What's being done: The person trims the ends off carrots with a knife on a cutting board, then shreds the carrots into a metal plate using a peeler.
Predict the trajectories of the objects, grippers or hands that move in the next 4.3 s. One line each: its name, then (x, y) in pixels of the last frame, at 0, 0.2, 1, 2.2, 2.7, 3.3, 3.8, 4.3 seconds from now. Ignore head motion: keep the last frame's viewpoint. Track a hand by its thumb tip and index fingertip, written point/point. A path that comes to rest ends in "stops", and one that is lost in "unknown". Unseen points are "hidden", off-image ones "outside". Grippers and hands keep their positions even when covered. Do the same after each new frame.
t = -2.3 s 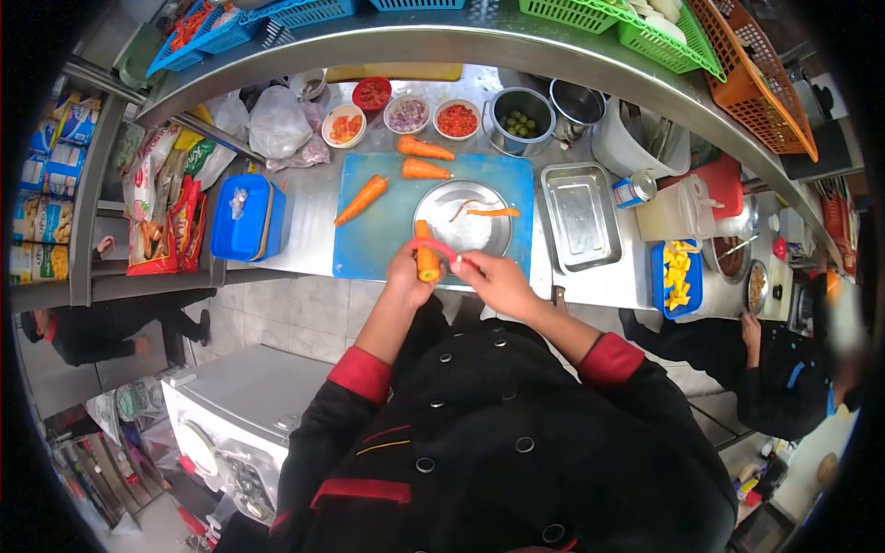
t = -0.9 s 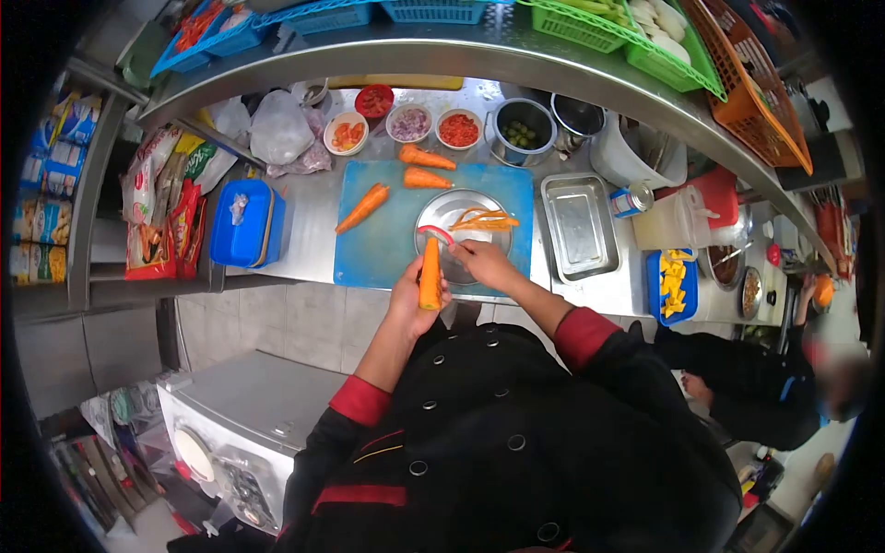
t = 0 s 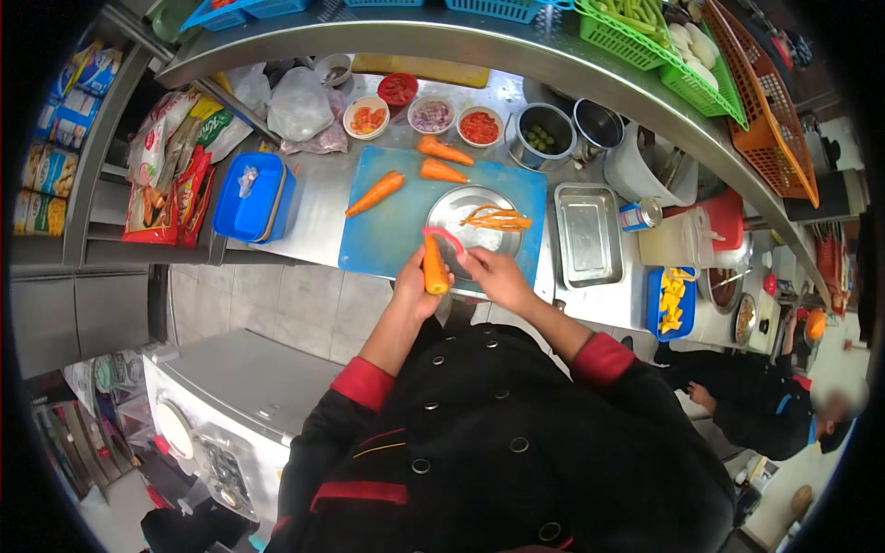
red vegetable peeler: (458, 247) (460, 277) (467, 274) (466, 236) (462, 246) (463, 253) (482, 230) (455, 241)
slender carrot: (434, 265) (433, 258) (436, 255) (457, 266) (449, 245) (450, 231) (445, 233) (438, 222)
left hand: (423, 243)/(438, 245) (421, 237)/(434, 236) (420, 234)/(434, 236) (439, 246)/(454, 250) (435, 226)/(449, 232) (445, 211)/(457, 221) (447, 213)/(459, 227) (442, 208)/(454, 217)
right hand: (463, 254)/(466, 257) (468, 288)/(467, 281) (473, 285)/(475, 277) (468, 240)/(472, 242) (465, 256)/(467, 253) (464, 263)/(467, 260) (480, 231)/(481, 240) (456, 250)/(462, 252)

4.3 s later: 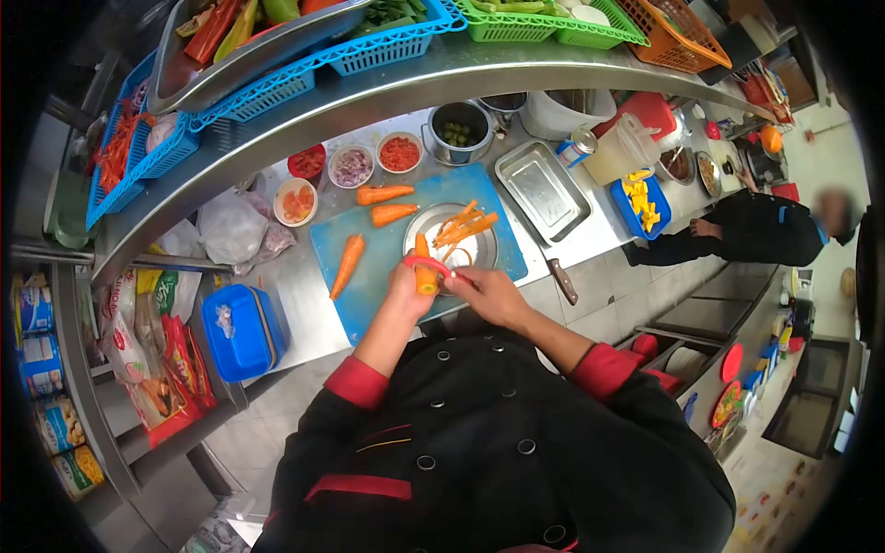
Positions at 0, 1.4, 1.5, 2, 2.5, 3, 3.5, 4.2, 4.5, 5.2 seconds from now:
red vegetable peeler: (445, 271) (441, 278) (447, 281) (449, 238) (484, 266) (508, 260) (490, 253) (453, 254) (452, 265) (442, 247)
slender carrot: (425, 265) (417, 270) (421, 268) (403, 293) (474, 220) (562, 175) stops
short thick carrot: (393, 213) (393, 213) (393, 213) (393, 213) (393, 213) (393, 213) (394, 211) (429, 237) (424, 255) (435, 277)
left hand: (412, 245)/(427, 247) (403, 249)/(419, 249) (406, 248)/(423, 247) (387, 270)/(406, 276) (457, 196)/(463, 198) (514, 162)/(500, 157) (398, 213)/(402, 195) (421, 217)/(436, 222) (414, 231)/(427, 235) (425, 251)/(443, 252)
right hand: (453, 279)/(455, 276) (446, 286)/(447, 280) (452, 289)/(452, 280) (452, 245)/(460, 250) (485, 247)/(479, 279) (507, 241)/(503, 272) (501, 257)/(493, 267) (463, 259)/(464, 256) (459, 275)/(461, 267) (444, 252)/(450, 256)

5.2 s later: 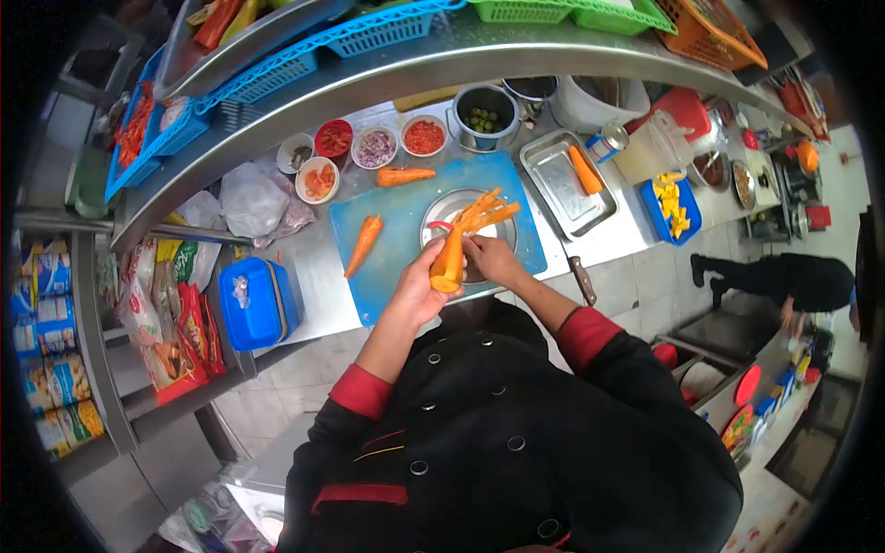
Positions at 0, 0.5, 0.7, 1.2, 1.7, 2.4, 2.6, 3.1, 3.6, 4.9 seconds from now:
red vegetable peeler: (459, 234) (472, 257) (480, 254) (472, 254) (468, 240) (473, 252) (467, 250) (482, 236) (493, 236) (472, 221)
short thick carrot: (447, 264) (442, 250) (448, 254) (450, 258) (452, 267) (450, 263) (446, 263) (440, 273) (441, 263) (430, 271)
left hand: (437, 237)/(456, 239) (428, 235)/(443, 230) (431, 236)/(446, 231) (432, 241)/(447, 237) (435, 250)/(449, 245) (436, 244)/(448, 238) (427, 249)/(440, 243) (424, 254)/(438, 253) (424, 242)/(440, 241) (411, 251)/(428, 246)
right hand: (461, 239)/(468, 244) (483, 261)/(485, 263) (488, 258)/(492, 259) (484, 258)/(483, 262) (476, 244)/(478, 253) (483, 252)/(485, 257) (473, 252)/(477, 256) (479, 233)/(477, 244) (494, 221)/(478, 243) (478, 236)/(476, 217)

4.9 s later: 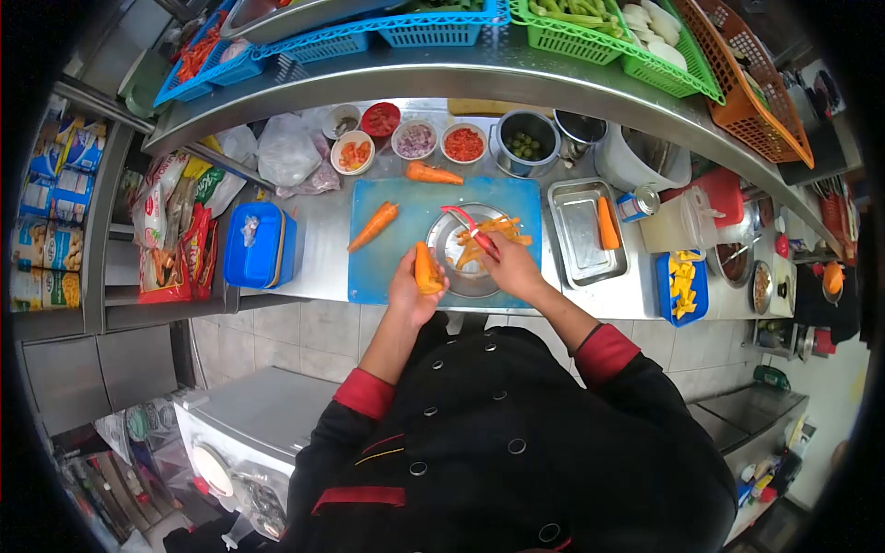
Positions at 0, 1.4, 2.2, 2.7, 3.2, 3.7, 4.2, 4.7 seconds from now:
red vegetable peeler: (480, 236) (464, 279) (455, 262) (458, 278) (485, 268) (482, 269) (486, 270) (493, 268)
short thick carrot: (426, 271) (429, 261) (441, 283) (434, 273) (436, 266) (438, 265) (454, 267) (455, 260)
left hand: (414, 246)/(431, 246) (412, 238)/(429, 237) (427, 261)/(443, 261) (420, 250)/(438, 248) (419, 244)/(436, 243) (423, 243)/(440, 241) (446, 235)/(471, 239) (453, 233)/(463, 228)
right hand: (480, 252)/(485, 234) (471, 294)/(475, 281) (458, 274)/(462, 273) (463, 283)/(469, 285) (491, 248)/(478, 276) (487, 246)/(462, 266) (490, 250)/(474, 277) (497, 244)/(486, 279)

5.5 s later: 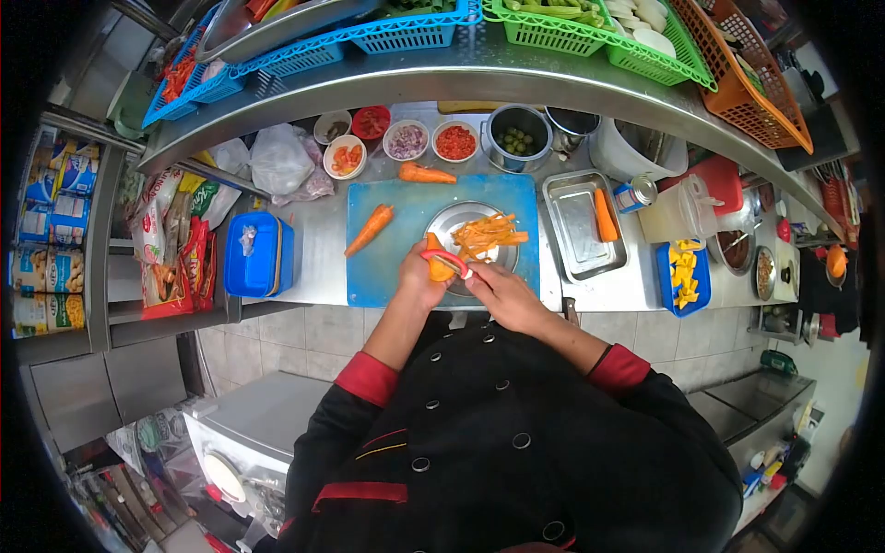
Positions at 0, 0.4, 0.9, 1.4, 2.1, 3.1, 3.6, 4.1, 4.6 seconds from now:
red vegetable peeler: (463, 270) (463, 266) (456, 261) (457, 244) (452, 269) (461, 248) (463, 246) (461, 263) (469, 247)
short thick carrot: (437, 259) (440, 267) (432, 267) (446, 274) (431, 269) (435, 265) (443, 266) (444, 249) (446, 253)
left hand: (423, 239)/(439, 237) (424, 244)/(440, 244) (418, 244)/(433, 245) (435, 247)/(450, 251) (418, 247)/(431, 246) (426, 238)/(441, 242) (440, 238)/(456, 247) (446, 226)/(462, 230) (446, 229)/(461, 234)
right hand: (471, 277)/(469, 265) (472, 271)/(469, 260) (466, 271)/(466, 265) (461, 250)/(460, 250) (461, 276)/(460, 265) (468, 259)/(469, 264) (467, 249)/(469, 254) (461, 270)/(465, 265) (470, 254)/(472, 254)

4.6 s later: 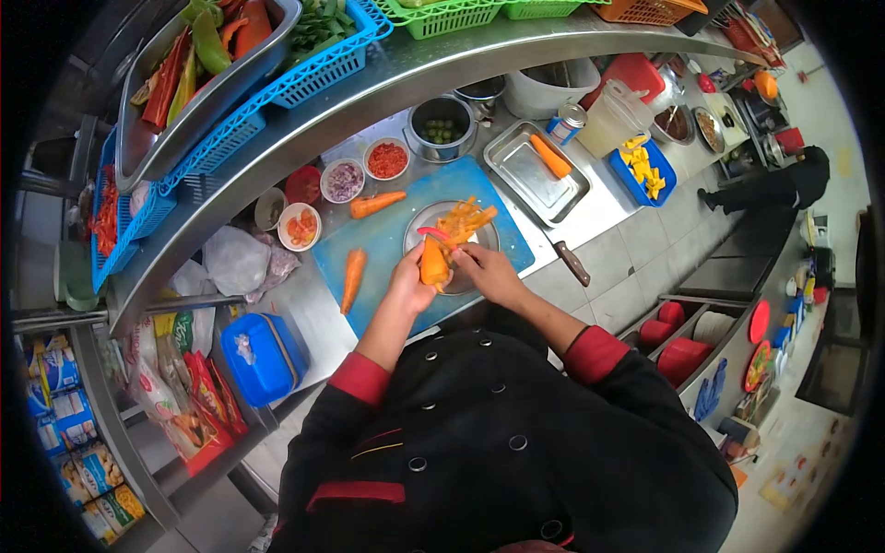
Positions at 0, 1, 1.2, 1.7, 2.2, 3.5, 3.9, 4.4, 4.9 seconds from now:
red vegetable peeler: (452, 245) (479, 253) (481, 256) (481, 258) (484, 257) (456, 262) (443, 276) (441, 270) (412, 268)
short thick carrot: (433, 261) (423, 250) (428, 252) (445, 251) (430, 244) (417, 255) (416, 257) (415, 260) (394, 273)
left hand: (422, 240)/(437, 238) (400, 226)/(418, 227) (432, 231)/(436, 231) (460, 247)/(459, 218) (449, 241)/(445, 224) (404, 223)/(424, 233) (404, 231)/(423, 231) (404, 239)/(416, 235) (379, 249)/(390, 249)
right hand: (458, 251)/(457, 249) (486, 236)/(471, 265) (481, 231)/(476, 266) (487, 234)/(477, 274) (490, 235)/(481, 273) (458, 272)/(467, 268) (448, 285)/(454, 278) (446, 273)/(451, 271) (417, 270)/(422, 274)

